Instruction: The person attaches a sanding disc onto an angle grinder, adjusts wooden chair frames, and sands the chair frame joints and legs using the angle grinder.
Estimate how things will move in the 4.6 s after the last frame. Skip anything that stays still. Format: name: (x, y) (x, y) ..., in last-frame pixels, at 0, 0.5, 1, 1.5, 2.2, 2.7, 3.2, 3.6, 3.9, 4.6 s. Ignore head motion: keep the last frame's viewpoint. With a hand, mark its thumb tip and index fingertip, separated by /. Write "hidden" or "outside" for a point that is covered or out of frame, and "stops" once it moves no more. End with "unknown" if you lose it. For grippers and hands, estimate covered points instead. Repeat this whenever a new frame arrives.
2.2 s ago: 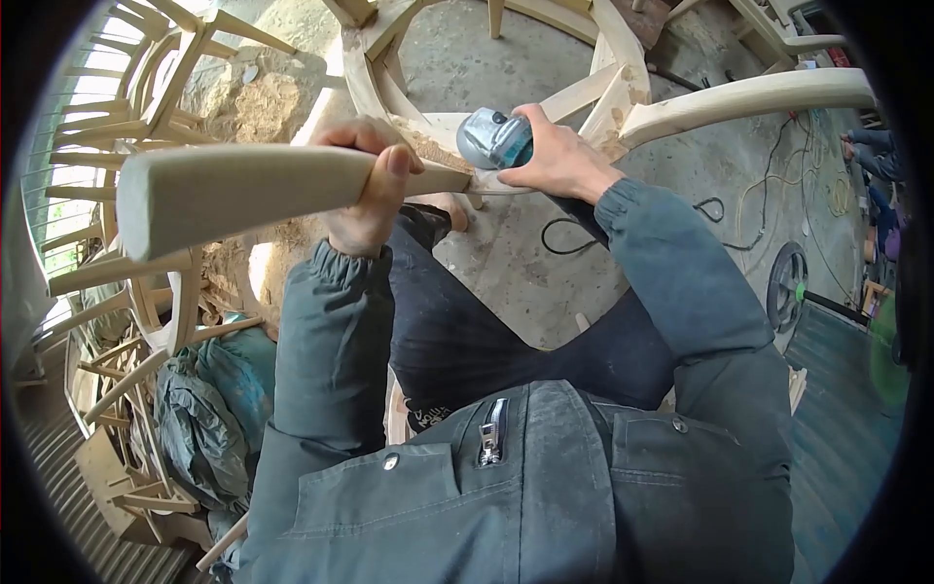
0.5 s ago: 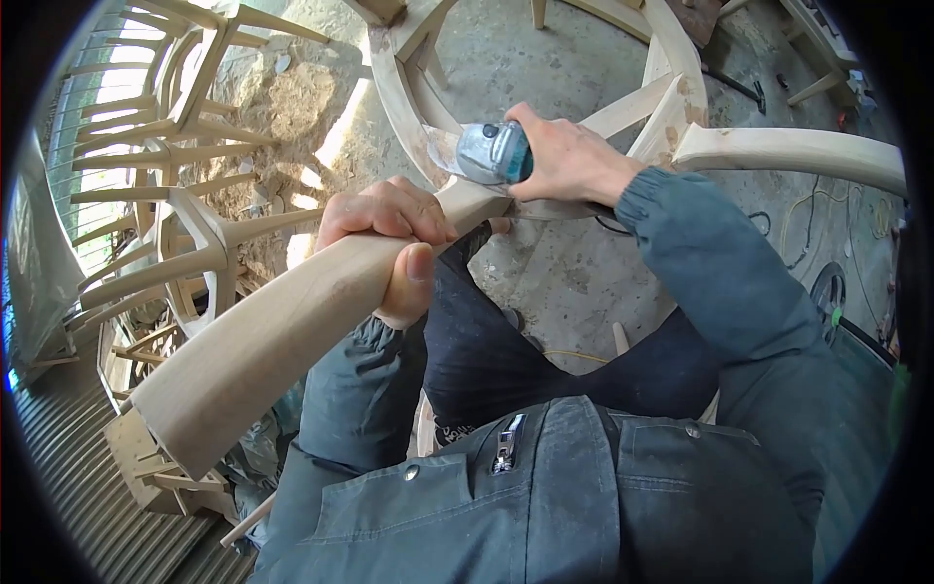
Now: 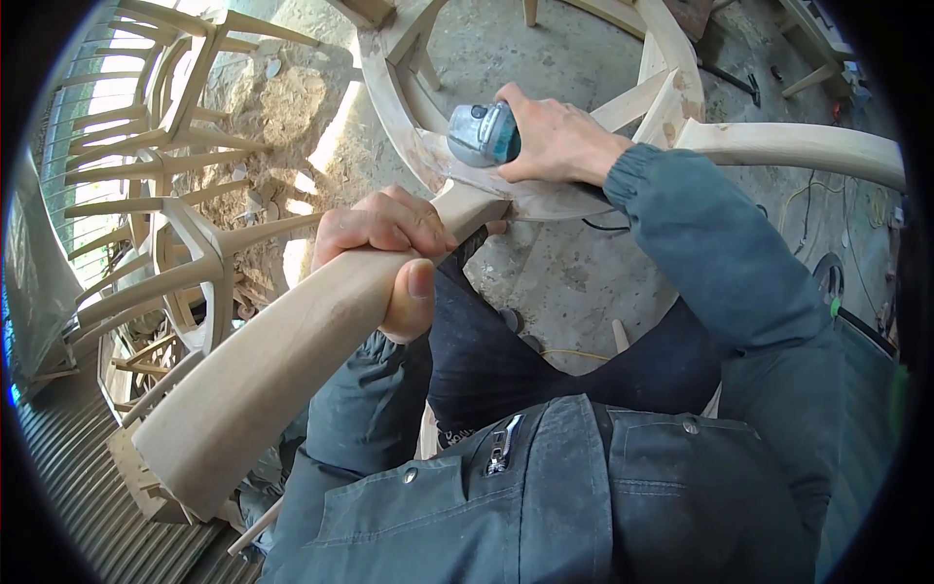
teal angle grinder: (504, 136) (494, 142) (469, 126) (461, 139) (479, 139) (579, 170) (559, 167) (580, 181) (598, 183) (561, 165)
round wooden chair frame: (467, 200) (468, 202) (460, 197) (470, 157) (458, 160) (443, 189) (443, 174) (436, 169) (438, 157) (434, 157)
left hand: (428, 285)/(393, 242) (426, 286)/(395, 241) (432, 278)/(389, 239) (434, 284)/(389, 235) (436, 286)/(390, 235) (439, 270)/(391, 240) (445, 275)/(398, 237) (438, 279)/(395, 229) stops
right hand: (509, 169)/(510, 103) (503, 177)/(499, 109) (482, 158)/(477, 92) (477, 162)/(455, 109) (493, 169)/(477, 113) (536, 162)/(543, 110) (489, 131)/(502, 161) (515, 149)/(521, 167) (535, 146)/(539, 168) (498, 129)/(511, 166)

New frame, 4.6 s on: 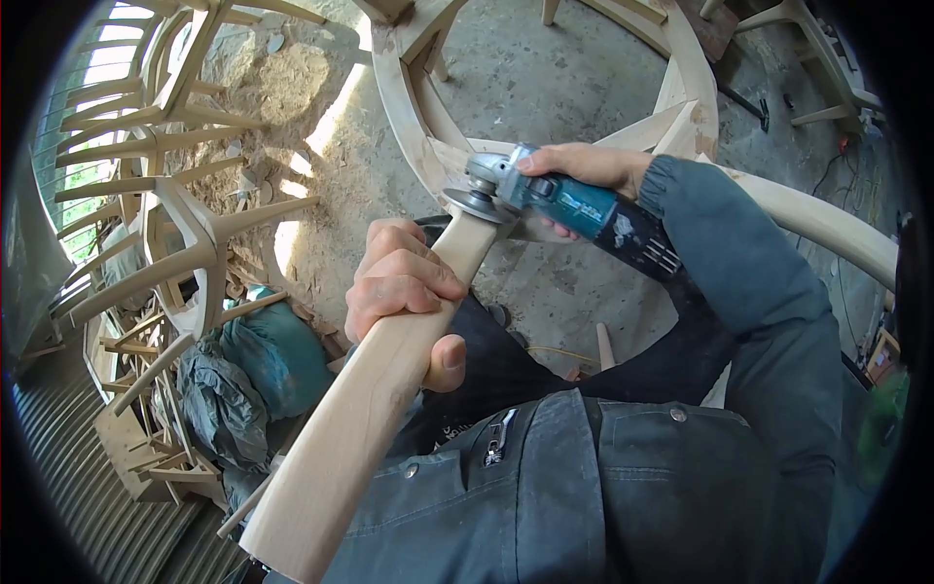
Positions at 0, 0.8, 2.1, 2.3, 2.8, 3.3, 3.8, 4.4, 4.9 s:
teal angle grinder: (575, 206) (589, 215) (603, 224) (629, 238) (579, 211) (608, 235) (518, 187) (614, 232) (506, 180)
round wooden chair frame: (470, 234) (491, 243) (495, 243) (491, 224) (490, 247) (481, 304) (470, 281) (484, 327) (482, 291)
left hand: (466, 362)/(428, 300) (461, 367)/(426, 298) (464, 368)/(428, 299) (461, 363)/(426, 299) (460, 360)/(427, 298) (463, 359)/(426, 300) (472, 341)/(427, 295) (463, 335)/(428, 296) (465, 349)/(426, 297)
right hand: (519, 166)/(524, 197) (533, 171)/(536, 197) (551, 183)/(549, 199) (580, 199)/(575, 215) (519, 178)/(522, 196) (603, 273)/(608, 194) (522, 218)/(523, 148) (603, 267)/(623, 200) (510, 212)/(517, 143)

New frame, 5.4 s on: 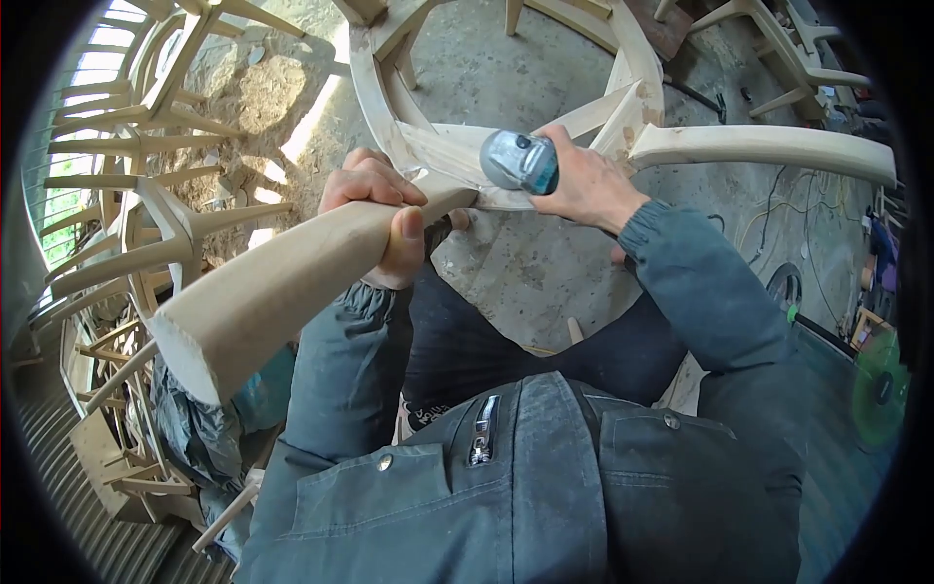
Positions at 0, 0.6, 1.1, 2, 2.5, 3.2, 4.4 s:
teal angle grinder: (537, 165) (450, 130) (416, 123) (599, 218) (529, 233) (524, 254) (548, 299)
round wooden chair frame: (448, 188) (441, 162) (448, 157) (454, 240) (443, 248) (425, 264) (471, 256)
left hand: (423, 224)/(389, 192) (420, 221)/(387, 189) (418, 226)/(385, 190) (420, 185)/(399, 190) (424, 186)/(396, 176) (430, 195)/(400, 187) (510, 202)/(465, 141)
right hand: (540, 197)/(547, 139) (459, 160)/(462, 105) (427, 151)/(428, 97) (579, 241)/(616, 191) (512, 260)/(548, 199) (503, 281)/(542, 222) (574, 246)/(532, 263)

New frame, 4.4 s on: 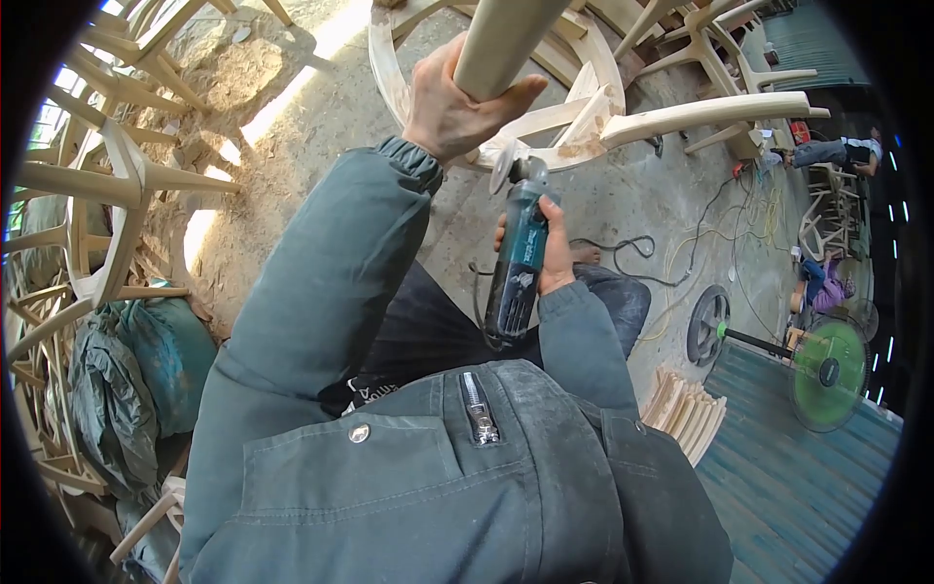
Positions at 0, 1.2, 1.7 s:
teal angle grinder: (521, 248) (495, 242) (497, 237)
left hand: (543, 91)/(509, 53) (528, 108)/(507, 59) (525, 111)/(501, 69)
right hand: (549, 195)/(505, 216) (525, 193)/(480, 213) (527, 189)/(483, 207)

